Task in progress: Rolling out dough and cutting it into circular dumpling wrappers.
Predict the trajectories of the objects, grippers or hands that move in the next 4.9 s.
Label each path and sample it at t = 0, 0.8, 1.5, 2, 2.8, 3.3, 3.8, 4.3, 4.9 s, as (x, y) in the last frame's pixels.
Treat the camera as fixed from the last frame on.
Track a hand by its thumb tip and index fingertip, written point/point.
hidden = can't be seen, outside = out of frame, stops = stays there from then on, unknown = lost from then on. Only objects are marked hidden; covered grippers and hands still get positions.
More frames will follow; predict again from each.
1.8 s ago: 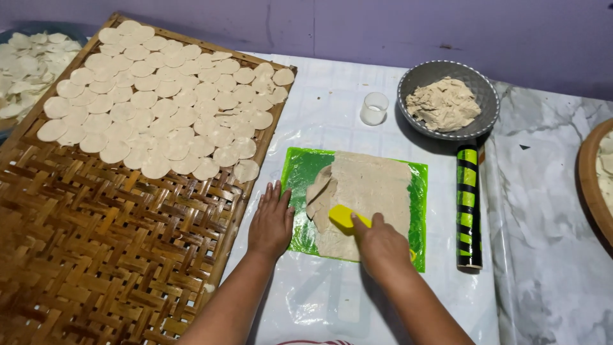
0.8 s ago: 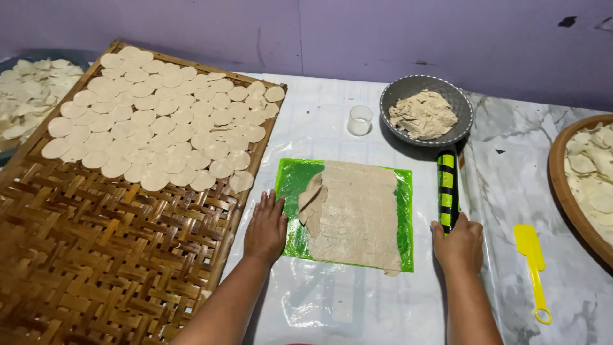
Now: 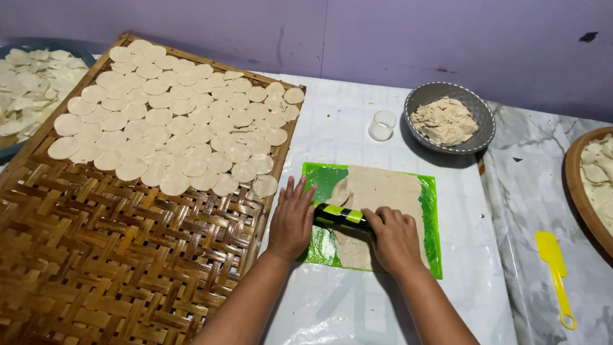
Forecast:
green and black striped rolling pin: (352, 218) (347, 204) (347, 193) (345, 209) (344, 195) (345, 200) (344, 212) (349, 208) (348, 185)
left hand: (307, 207)/(311, 184) (324, 178)/(317, 162) (324, 157)/(312, 140) (323, 192)/(312, 172) (325, 162)/(315, 146) (324, 170)/(313, 151) (317, 182)/(304, 162) (312, 188)/(307, 168) (315, 147)/(300, 132)
right hand: (373, 234)/(365, 211) (361, 189)/(366, 174) (363, 161)/(373, 146) (364, 197)/(369, 181) (362, 171)/(368, 155) (362, 179)/(369, 162) (366, 194)/(375, 177) (349, 211)/(364, 186) (367, 205)/(373, 187)

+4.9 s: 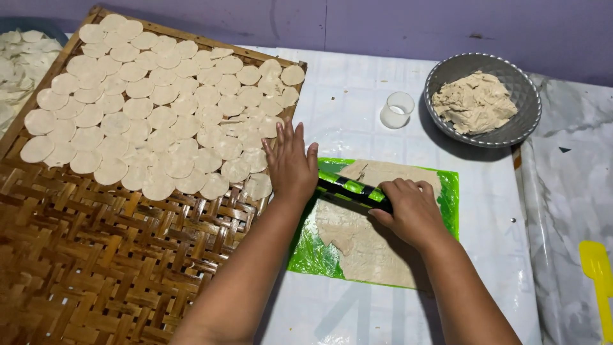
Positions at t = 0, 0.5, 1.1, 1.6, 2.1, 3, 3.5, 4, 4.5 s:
green and black striped rolling pin: (352, 191) (349, 249) (348, 207) (347, 225) (348, 246) (348, 280) (357, 270) (358, 218) (358, 205)
left hand: (314, 147)/(297, 128) (310, 234)/(305, 209) (320, 161)/(306, 140) (314, 195)/(307, 168) (315, 237)/(309, 208) (314, 275)/(305, 242) (310, 270)/(317, 244) (331, 185)/(323, 157) (327, 163)/(313, 138)
right hand: (374, 214)/(382, 192) (359, 265)/(374, 232) (368, 172)/(379, 153) (369, 202)/(376, 178) (367, 250)/(380, 220) (369, 288)/(382, 253) (389, 289)/(388, 260) (381, 194)/(390, 173) (384, 174)/(394, 153)

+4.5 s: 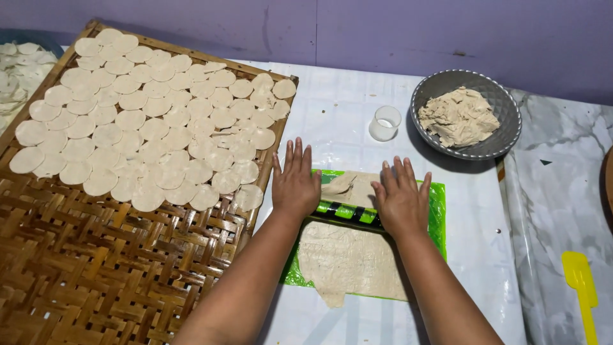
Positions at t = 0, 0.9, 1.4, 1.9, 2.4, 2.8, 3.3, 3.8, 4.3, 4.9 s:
green and black striped rolling pin: (349, 214) (343, 186) (343, 191) (341, 195) (341, 186) (343, 211) (341, 183) (345, 162) (340, 156) (355, 219)
left hand: (319, 171)/(305, 146) (318, 179)/(312, 158) (314, 179)/(308, 159) (314, 169)/(309, 151) (314, 157)/(305, 135) (310, 209)/(301, 181) (317, 161)/(309, 139) (316, 130)/(308, 107) (291, 130)/(283, 105) (321, 216)/(318, 189)
right hand: (375, 183)/(385, 163) (359, 206)/(358, 179) (361, 211)/(361, 182) (359, 186)/(366, 167) (364, 164)/(371, 145) (355, 226)/(375, 196) (359, 172)/(371, 155) (364, 129)/(378, 139) (367, 173)/(372, 155) (372, 231)/(384, 203)

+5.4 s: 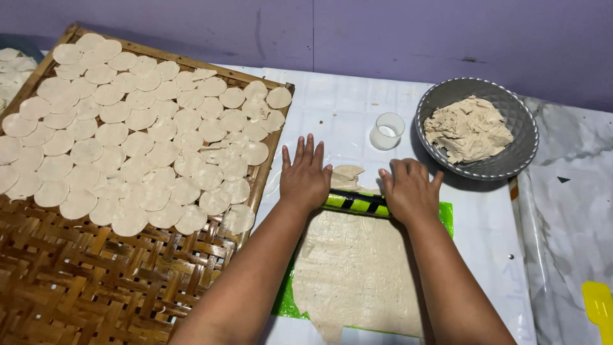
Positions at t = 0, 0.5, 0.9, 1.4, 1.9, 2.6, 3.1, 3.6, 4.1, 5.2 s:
yellow plastic spatula: (601, 318) (601, 318) (601, 318) (601, 318) (601, 318) (601, 318) (601, 318) (590, 322) (570, 320) (380, 327)
green and black striped rolling pin: (358, 203) (357, 192) (351, 177) (356, 227) (354, 250) (342, 300) (473, 273) (504, 270) stops
left hand: (329, 164)/(319, 141) (331, 144)/(316, 123) (293, 130)/(283, 105) (318, 167)/(299, 138) (323, 222)/(317, 194) (310, 319)/(302, 281) (290, 284)/(276, 252) (292, 282)/(279, 253) (284, 279)/(279, 257) (270, 284)/(276, 258)
right hand: (383, 172)/(394, 161) (387, 186)/(389, 186) (379, 202)/(386, 179) (383, 213)/(392, 195) (376, 235)/(385, 210) (375, 321)/(383, 286) (458, 320)/(486, 313) (540, 311)/(570, 308) outside/(584, 340) (377, 339)/(379, 334)

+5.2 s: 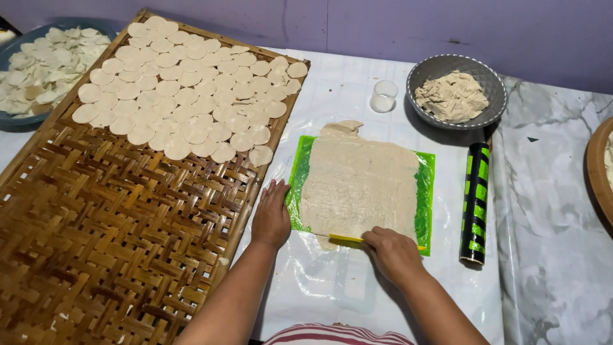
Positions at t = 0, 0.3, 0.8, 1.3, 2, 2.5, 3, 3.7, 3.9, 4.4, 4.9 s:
yellow plastic spatula: (369, 242) (395, 219) (360, 134) (386, 139) (509, 223) hidden hidden (569, 265) stops
green and black striped rolling pin: (476, 204) (476, 204) (476, 204) (476, 204) (476, 204) (476, 204) (476, 204) (445, 187) (370, 185) (343, 190) (342, 166)
small scrap of dough: (341, 128) (341, 128) (341, 128) (341, 128) (353, 130) (356, 128) (320, 158) (316, 167) (316, 167) (316, 167) hidden
left hand: (281, 205)/(287, 186) (282, 205)/(288, 186) (285, 203)/(288, 186) (281, 197)/(286, 182) (341, 133)/(343, 116) (352, 136)/(349, 122) (322, 166)/(306, 157) (282, 181)/(270, 168) (276, 171)/(271, 156) (308, 173)/(307, 156) (313, 131)/(309, 118)
right hand: (364, 245)/(367, 243) (390, 224)/(390, 216) (352, 138)/(352, 136) (374, 142)/(378, 139) (504, 228)/(510, 217) unknown

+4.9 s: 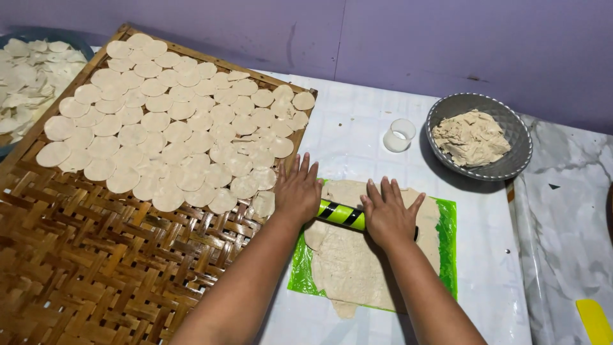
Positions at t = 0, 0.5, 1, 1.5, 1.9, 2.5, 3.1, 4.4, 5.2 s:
green and black striped rolling pin: (352, 218) (351, 211) (352, 239) (352, 249) (349, 267) (347, 287) (350, 325) (354, 185) (354, 195)
left hand: (321, 180)/(315, 162) (319, 169)/(310, 151) (313, 215)/(302, 190) (317, 205)/(309, 181) (312, 239)/(304, 211) (311, 251)/(303, 220) (279, 315)/(297, 286) (322, 153)/(318, 131) (304, 190)/(298, 164)
right hand: (365, 199)/(371, 182) (364, 184)/(372, 168) (357, 231)/(365, 208) (359, 219)/(363, 198) (356, 252)/(362, 227) (359, 264)/(362, 238) (367, 335)/(356, 302) (369, 163)/(376, 164) (362, 212)/(368, 191)

